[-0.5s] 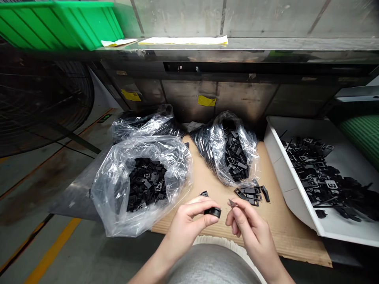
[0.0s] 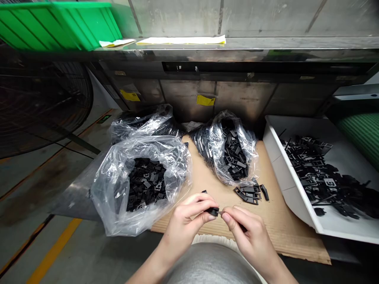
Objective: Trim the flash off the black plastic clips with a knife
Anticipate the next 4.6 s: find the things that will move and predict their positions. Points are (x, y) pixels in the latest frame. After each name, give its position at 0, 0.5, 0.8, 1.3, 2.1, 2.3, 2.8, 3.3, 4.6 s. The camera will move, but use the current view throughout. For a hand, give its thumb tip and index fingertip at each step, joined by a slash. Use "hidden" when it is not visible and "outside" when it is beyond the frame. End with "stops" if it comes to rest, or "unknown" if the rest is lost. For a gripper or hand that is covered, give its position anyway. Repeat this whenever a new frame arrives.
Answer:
small trimming knife: (235, 221) (237, 220) (236, 221) (231, 215) (236, 213) (237, 213) (236, 216) (235, 216) (234, 212)
left hand: (214, 215)/(222, 210) (215, 215)/(224, 212) (215, 215)/(225, 211) (215, 211)/(221, 204) (215, 205)/(222, 206) (218, 214)/(223, 208) (216, 213)/(221, 207) (213, 214)/(217, 201) (213, 216)/(220, 206)
right hand: (225, 216)/(221, 226) (227, 214)/(223, 224) (224, 216)/(222, 229) (224, 211)/(223, 225) (220, 213)/(216, 211) (222, 212)/(218, 210) (223, 216)/(219, 209) stops

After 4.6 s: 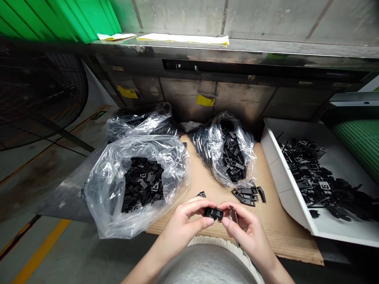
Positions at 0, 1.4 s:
black plastic clip: (213, 213) (206, 193)
small trimming knife: (234, 215) (217, 200)
left hand: (213, 219)/(220, 209) (194, 196)/(199, 194)
right hand: (223, 218)/(217, 210) (208, 200)/(208, 201)

